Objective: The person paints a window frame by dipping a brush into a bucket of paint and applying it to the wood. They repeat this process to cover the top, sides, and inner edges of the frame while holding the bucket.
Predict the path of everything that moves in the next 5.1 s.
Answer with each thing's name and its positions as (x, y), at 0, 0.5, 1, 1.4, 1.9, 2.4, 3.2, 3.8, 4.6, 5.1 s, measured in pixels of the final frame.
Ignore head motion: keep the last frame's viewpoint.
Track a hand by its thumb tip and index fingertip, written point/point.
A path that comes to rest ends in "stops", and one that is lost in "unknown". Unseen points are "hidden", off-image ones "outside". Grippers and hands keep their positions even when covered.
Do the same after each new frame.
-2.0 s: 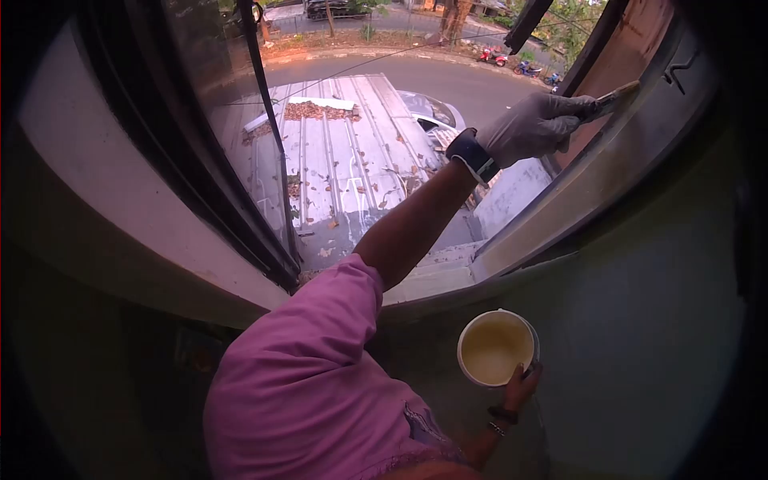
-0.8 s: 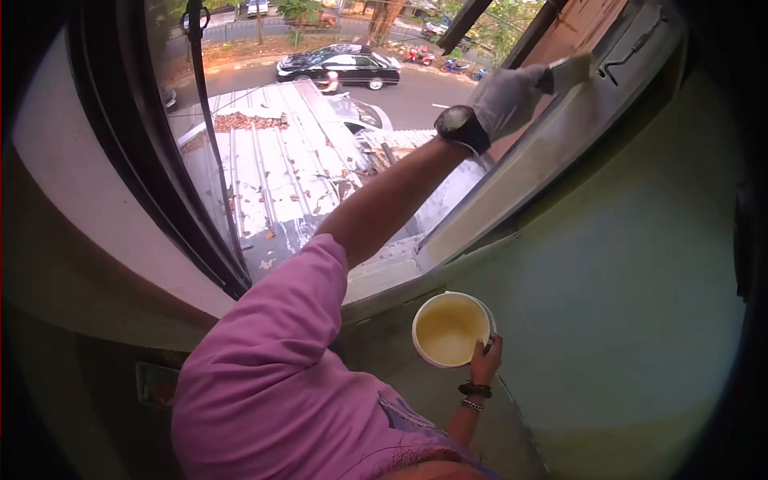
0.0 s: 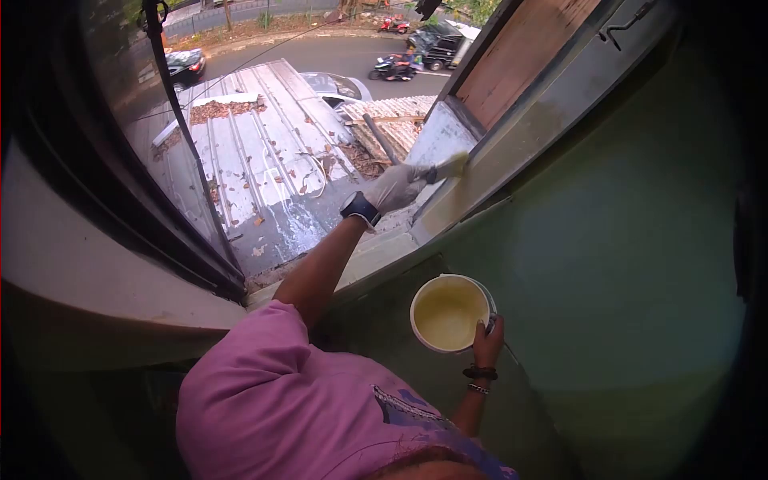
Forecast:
paintbrush with blue handle: (437, 173) (427, 188) (393, 219) (397, 219) (406, 208) (439, 310) (453, 306) (443, 293) (407, 215) (417, 192)
left hand: (434, 174)/(446, 162) (418, 194)/(422, 190) (384, 230)/(385, 230) (390, 226)/(390, 225) (396, 212)/(400, 216) (425, 308)/(430, 307) (444, 312)/(445, 311) (433, 294)/(439, 290) (398, 216)/(402, 221) (402, 199)/(409, 197)

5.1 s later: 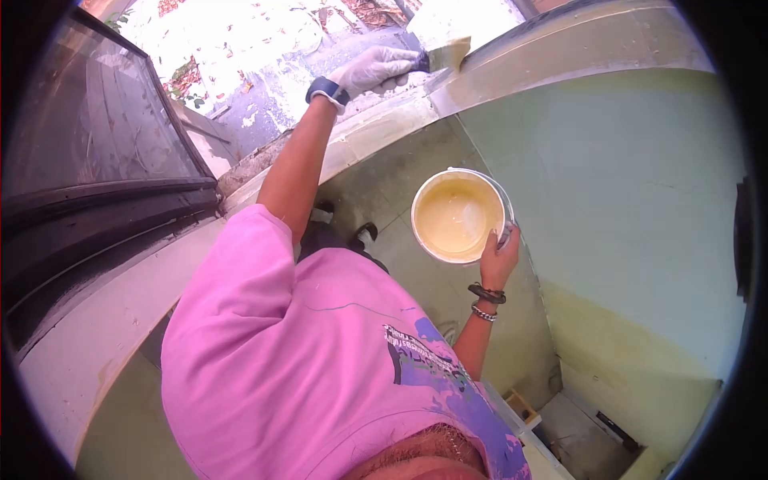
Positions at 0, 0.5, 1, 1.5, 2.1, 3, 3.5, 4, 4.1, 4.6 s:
paintbrush with blue handle: (432, 59) (494, 26) (490, 31) (468, 46) (507, 26) hidden hidden hidden hidden hidden
white plastic paint bucket: (460, 216) (457, 214) (455, 217) (455, 215) (458, 215) (470, 215) (479, 215) (482, 217) (480, 217) (473, 216)
left hand: (410, 67)/(421, 64) (459, 30)/(473, 22) (476, 33)/(474, 32) (470, 30)/(457, 37) (483, 5)/(494, 3) unknown
right hand: (493, 233)/(506, 225) (492, 231)/(505, 223) (488, 231)/(503, 221) (489, 230)/(504, 221) (490, 231)/(505, 223) (498, 233)/(513, 231) (504, 236)/(517, 234) (505, 238)/(518, 236) (504, 238)/(518, 236) (500, 234)/(515, 229)

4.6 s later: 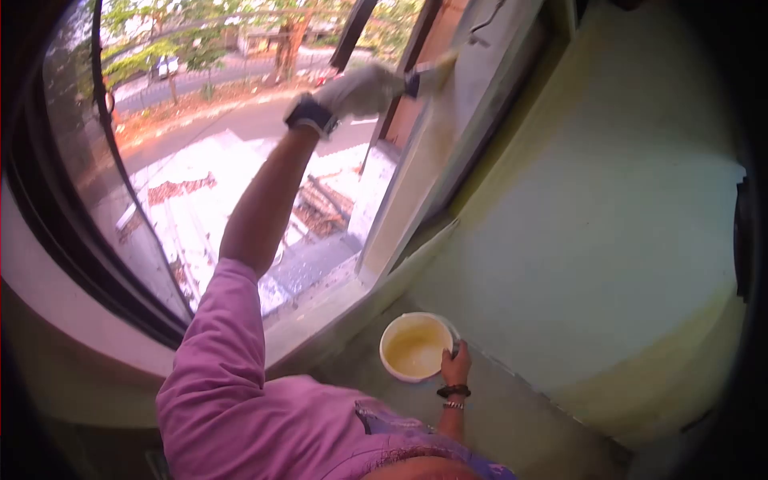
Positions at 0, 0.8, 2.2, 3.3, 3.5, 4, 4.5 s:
paintbrush with blue handle: (420, 82) (375, 298) (418, 349) (259, 299) (265, 300) (344, 312) (405, 321)
left hand: (391, 96)/(397, 100) (358, 315)/(369, 299) (413, 358)/(409, 362) (259, 304)/(256, 304) (260, 306)/(258, 306) (338, 327)/(339, 318) (390, 331)/(401, 327)

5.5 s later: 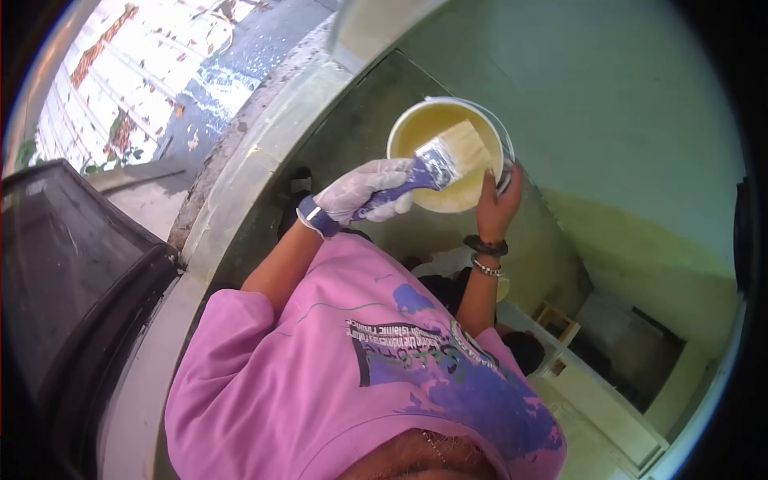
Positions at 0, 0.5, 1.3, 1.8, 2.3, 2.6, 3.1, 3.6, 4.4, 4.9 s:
paintbrush with blue handle: (432, 167) (455, 197) (441, 178) (451, 207) (437, 227) (438, 226) (437, 235) (442, 242) (461, 180) (456, 170)
white plastic paint bucket: (446, 154) (472, 200) (476, 223) (478, 220) (478, 215) (480, 216) stops
left hand: (407, 173)/(424, 179) (440, 210)/(439, 201) (417, 200)/(418, 192) (439, 228)/(436, 217) (406, 247)/(427, 222) (408, 245)/(429, 222) (409, 256)/(428, 231) (412, 263)/(431, 238) (470, 204)/(464, 190) (466, 196)/(453, 175)
right hand: (490, 172)/(504, 162) (509, 214)/(526, 202) (508, 227)/(527, 215) (507, 226)/(527, 214) (507, 225)/(525, 213) (509, 229)/(529, 215) (510, 231)/(530, 220) (511, 231)/(527, 221) (518, 237)/(533, 227) (517, 237)/(532, 225)

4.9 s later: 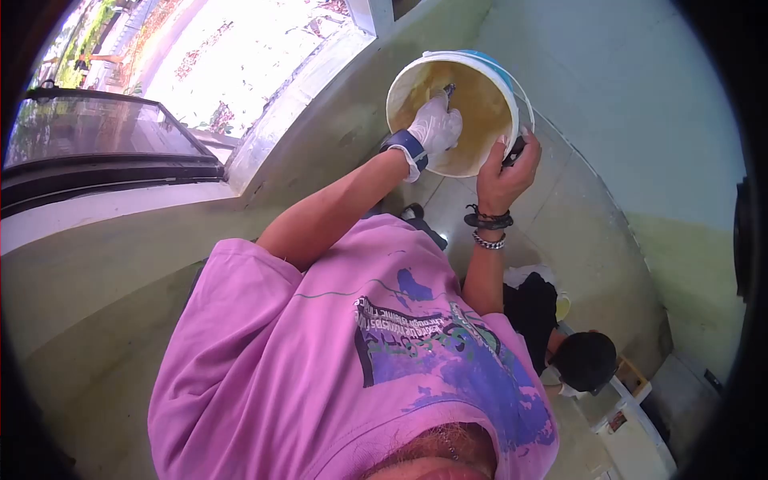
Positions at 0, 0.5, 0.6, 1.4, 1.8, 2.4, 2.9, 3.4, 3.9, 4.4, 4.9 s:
paintbrush with blue handle: (445, 92) (449, 90) (448, 91) (466, 104) (457, 114) (430, 125) (414, 116) (424, 111) (171, 29) (205, 52) (207, 36)
white plastic paint bucket: (452, 114) (454, 115) (456, 114) (467, 113) (473, 104) (470, 100) (472, 103) (471, 94) (462, 84) (465, 61) (444, 44)
left hand: (457, 115)/(449, 103) (460, 113)/(452, 88) (458, 114)/(453, 88) (450, 154)/(456, 109) (422, 159)/(443, 117) (395, 155)/(418, 125) (394, 150)/(410, 127) (397, 133)/(421, 139) (180, 28)/(191, 32) (208, 54)/(210, 62) (205, 50)/(217, 53)
right hand: (503, 137)/(522, 127) (506, 139)/(525, 130) (506, 138)/(525, 130) (511, 137)/(530, 129) (516, 130)/(534, 124) (515, 124)/(533, 118) (516, 128)/(533, 123) (517, 122)/(536, 116) (508, 99)/(524, 96) (501, 67)/(523, 73) (479, 41)/(499, 44)

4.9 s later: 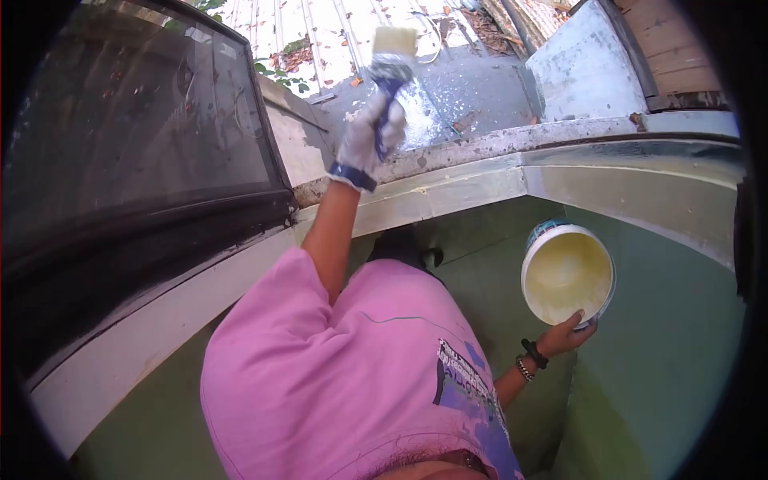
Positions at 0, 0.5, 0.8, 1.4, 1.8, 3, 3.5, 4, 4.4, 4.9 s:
paintbrush with blue handle: (390, 74) (527, 249) (540, 292) (567, 275) (562, 309) (546, 177) (648, 196) (514, 161) hidden (642, 144)
white plastic paint bucket: (566, 275) (567, 280) (563, 294) (553, 302) (555, 296) (520, 331) stops
left hand: (377, 93)/(391, 115) (499, 267)/(504, 269) (529, 294)/(539, 286) (556, 282)/(552, 276) (537, 318)/(552, 301) (525, 182)/(533, 178) (616, 199)/(635, 180) (497, 169)/(510, 161) unknown
right hand: (584, 312)/(591, 312) (584, 318)/(598, 317) (580, 325)/(594, 324) (572, 329)/(587, 327) (568, 325)/(582, 323) (529, 366)/(540, 367) (530, 368)/(544, 370) (528, 371)/(542, 373) (530, 373)/(541, 375) (530, 366)/(544, 367)

